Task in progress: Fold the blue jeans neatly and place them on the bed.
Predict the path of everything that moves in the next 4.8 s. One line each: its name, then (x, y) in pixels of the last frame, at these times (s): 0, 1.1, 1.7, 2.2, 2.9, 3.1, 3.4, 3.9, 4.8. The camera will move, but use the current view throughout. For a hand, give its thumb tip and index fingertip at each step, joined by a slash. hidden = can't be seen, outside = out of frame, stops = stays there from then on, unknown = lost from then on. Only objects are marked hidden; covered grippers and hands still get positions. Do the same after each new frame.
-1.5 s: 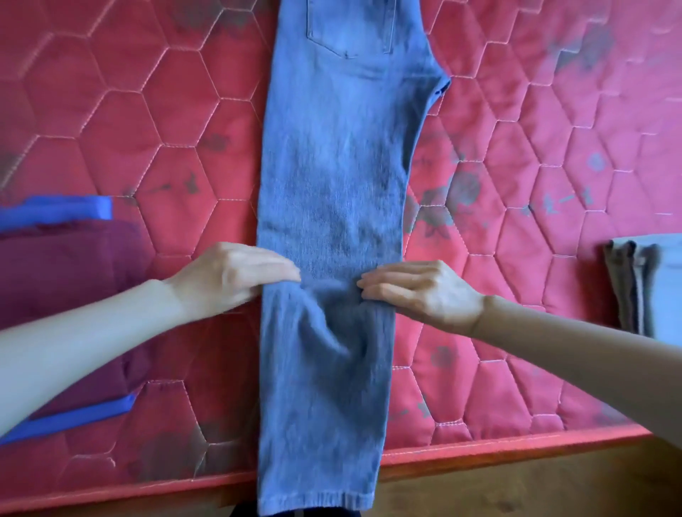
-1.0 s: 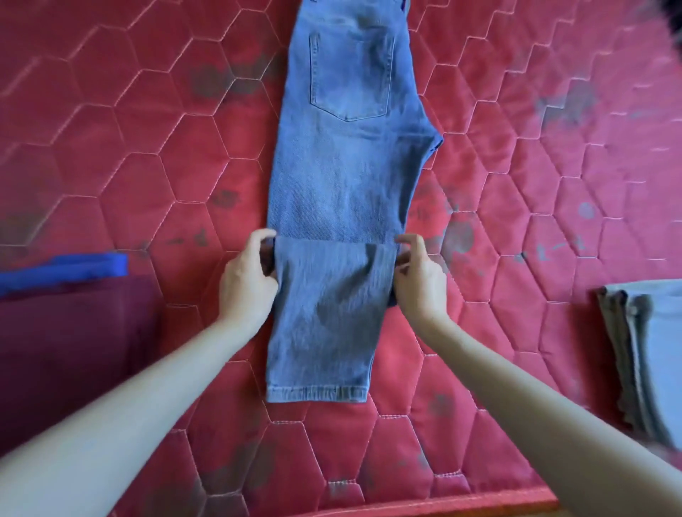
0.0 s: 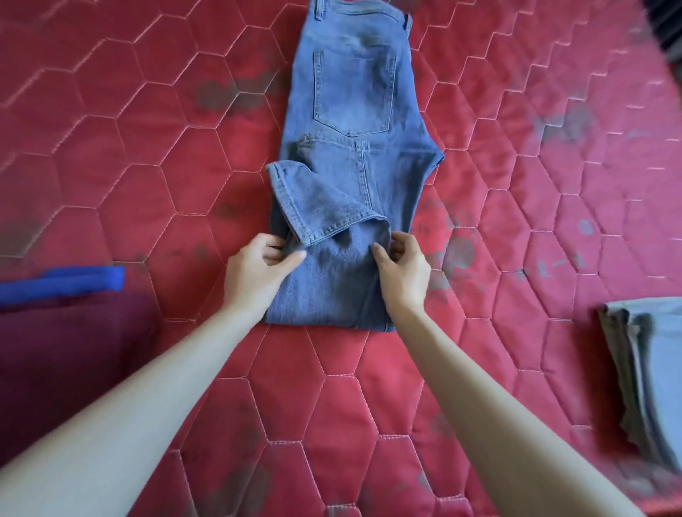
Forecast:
blue jeans: (350, 176) (348, 186) (349, 187) (351, 186) (349, 191) (351, 188) (351, 188) (347, 183) (351, 167)
left hand: (305, 255)/(291, 250) (284, 321)/(272, 313) (280, 319)/(270, 319) (265, 303)/(262, 305) (272, 322)/(264, 313) (283, 304)/(271, 284) (298, 265)/(304, 220) (315, 156)/(315, 127) (349, 149)/(356, 98)
right hand: (375, 244)/(386, 237) (377, 336)/(388, 328) (380, 334)/(388, 329) (406, 331)/(402, 326) (398, 334)/(396, 337) (391, 313)/(412, 281) (344, 245)/(325, 226) (374, 158)/(383, 173) (390, 152)/(382, 141)

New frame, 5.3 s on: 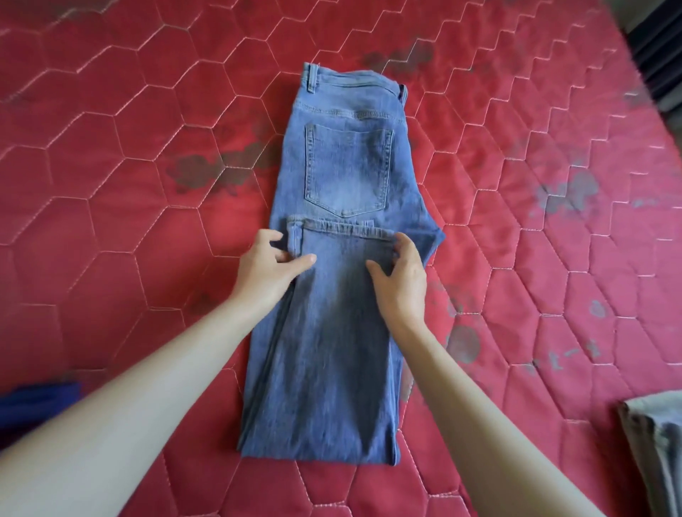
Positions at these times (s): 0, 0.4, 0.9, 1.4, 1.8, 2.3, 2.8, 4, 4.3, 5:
left hand: (315, 257)/(285, 240) (289, 265)/(282, 258) (300, 252)/(288, 255) (289, 251)/(270, 245) (299, 229)/(295, 231) (328, 258)/(332, 223) (332, 311)/(336, 272) (300, 365)/(299, 324) (327, 262)/(329, 226) (277, 395)/(261, 355)
right hand: (371, 263)/(394, 237) (370, 262)/(374, 266) (370, 258)/(371, 254) (365, 243)/(376, 244) (372, 249)/(374, 262) (335, 248)/(342, 217) (361, 317)/(377, 283) (352, 362)/(355, 323) (336, 254)/(346, 219) (367, 403)/(390, 366)

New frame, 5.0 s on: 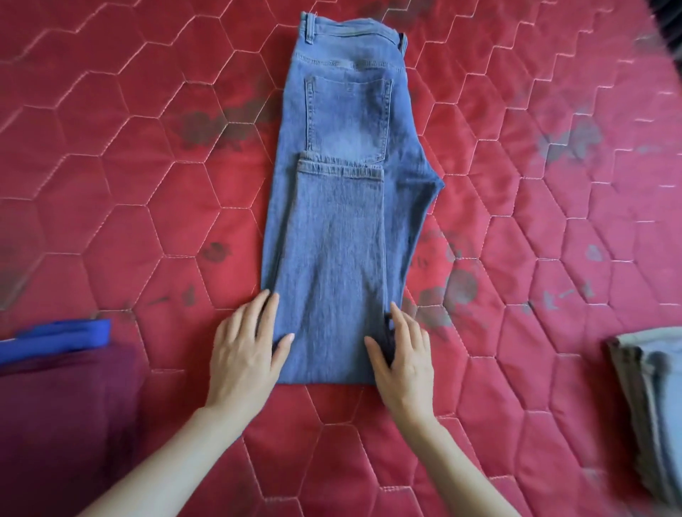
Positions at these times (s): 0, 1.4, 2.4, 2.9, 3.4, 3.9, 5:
blue jeans: (343, 203) (345, 232) (347, 241) (350, 246) (349, 249) (349, 249) (348, 236)
left hand: (287, 331)/(270, 297) (270, 393)/(258, 386) (268, 388)/(260, 384) (272, 398)/(264, 393) (310, 372)/(319, 336) (280, 381)/(262, 333) (323, 229)/(304, 213)
right hand: (370, 340)/(391, 306) (391, 398)/(391, 389) (395, 399)/(395, 385) (402, 401)/(404, 388) (380, 380)/(367, 343) (386, 357)/(405, 321) (359, 230)/(384, 189)

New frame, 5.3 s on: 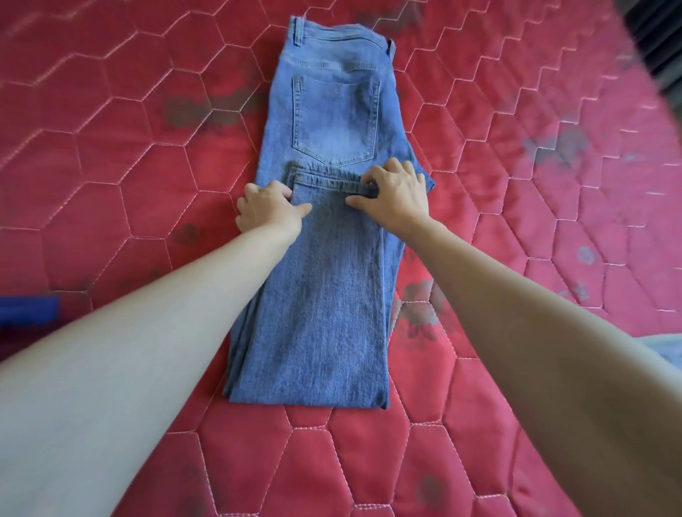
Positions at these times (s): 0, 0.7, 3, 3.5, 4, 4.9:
blue jeans: (328, 219) (326, 216) hidden outside (332, 397) (318, 411)
left hand: (310, 201)/(289, 195) (297, 241)/(274, 238) unknown
right hand: (348, 196)/(365, 184) (345, 177)/(350, 164) unknown

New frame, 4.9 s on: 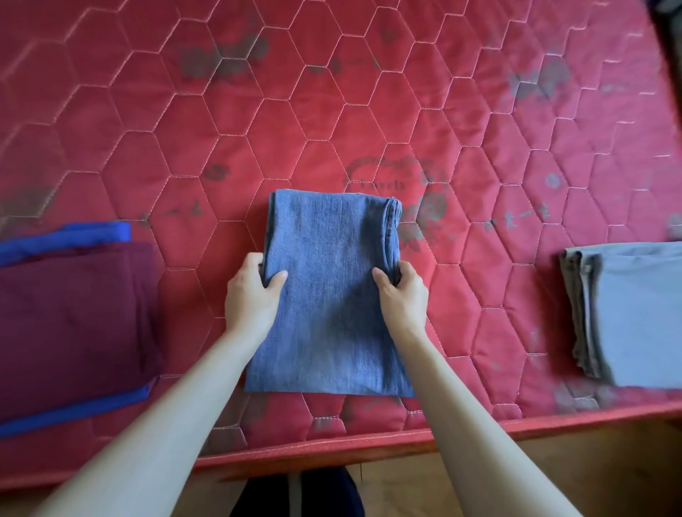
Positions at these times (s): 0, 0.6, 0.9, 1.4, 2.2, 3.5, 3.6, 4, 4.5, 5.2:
left hand: (282, 269)/(271, 265) (310, 273)/(316, 240) (321, 280)/(308, 245) (330, 235)/(335, 200) (301, 334)/(299, 296) (332, 227)/(333, 195) (335, 228)/(334, 194) (354, 218)/(337, 190) (330, 228)/(310, 200) (256, 311)/(221, 280)
right hand: (380, 270)/(394, 284) (375, 264)/(386, 234) (353, 267)/(360, 235) (345, 235)/(350, 204) (354, 333)/(362, 300) (363, 227)/(371, 198) (362, 227)/(371, 197) (368, 313)/(390, 289) (365, 355)/(419, 362) (389, 252)/(405, 222)

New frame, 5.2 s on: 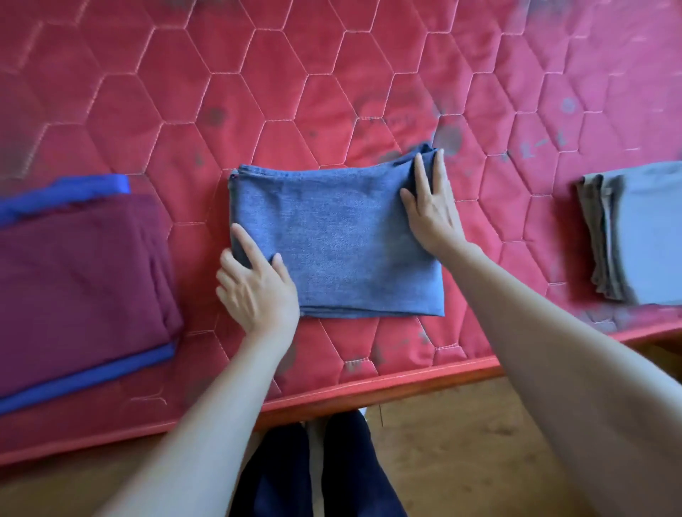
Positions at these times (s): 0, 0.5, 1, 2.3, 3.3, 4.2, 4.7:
blue jeans: (339, 241) (336, 240) (336, 240) (454, 264) outside outside outside
left hand: (275, 260)/(234, 230) (319, 209)/(314, 173) (283, 225)/(258, 190) (390, 248)/(371, 193) outside (662, 233)/(657, 198) (677, 205)/(665, 172)
right hand: (406, 190)/(421, 156) (343, 216)/(354, 180) (402, 234)/(426, 204) (533, 264)/(578, 225) outside outside outside

